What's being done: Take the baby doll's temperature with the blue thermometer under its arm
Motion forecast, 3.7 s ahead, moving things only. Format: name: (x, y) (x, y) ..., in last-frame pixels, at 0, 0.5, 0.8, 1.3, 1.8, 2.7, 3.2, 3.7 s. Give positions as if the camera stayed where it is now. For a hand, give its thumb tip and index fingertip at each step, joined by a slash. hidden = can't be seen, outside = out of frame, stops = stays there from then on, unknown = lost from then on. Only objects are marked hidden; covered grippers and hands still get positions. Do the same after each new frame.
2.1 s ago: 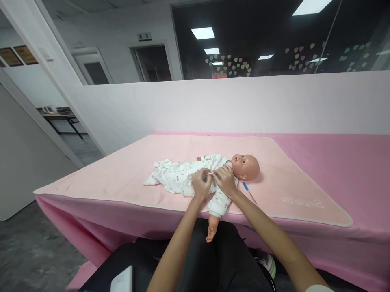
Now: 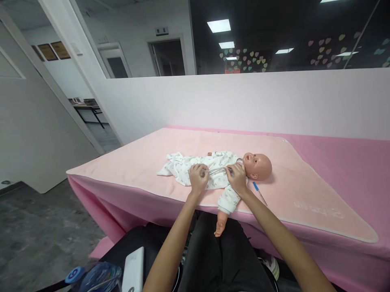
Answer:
left hand: (205, 172)/(208, 172) (206, 169)/(208, 169) (208, 172)/(211, 170) (209, 173)/(210, 172) (207, 172)/(209, 169) (200, 168)/(203, 164) (226, 162)/(227, 163) unknown
right hand: (226, 168)/(226, 171) (226, 167)/(226, 170) (226, 168)/(226, 170) (227, 167)/(226, 170) (227, 167)/(226, 170) (264, 190)/(261, 184) (276, 212)/(272, 204) (275, 211)/(272, 205)

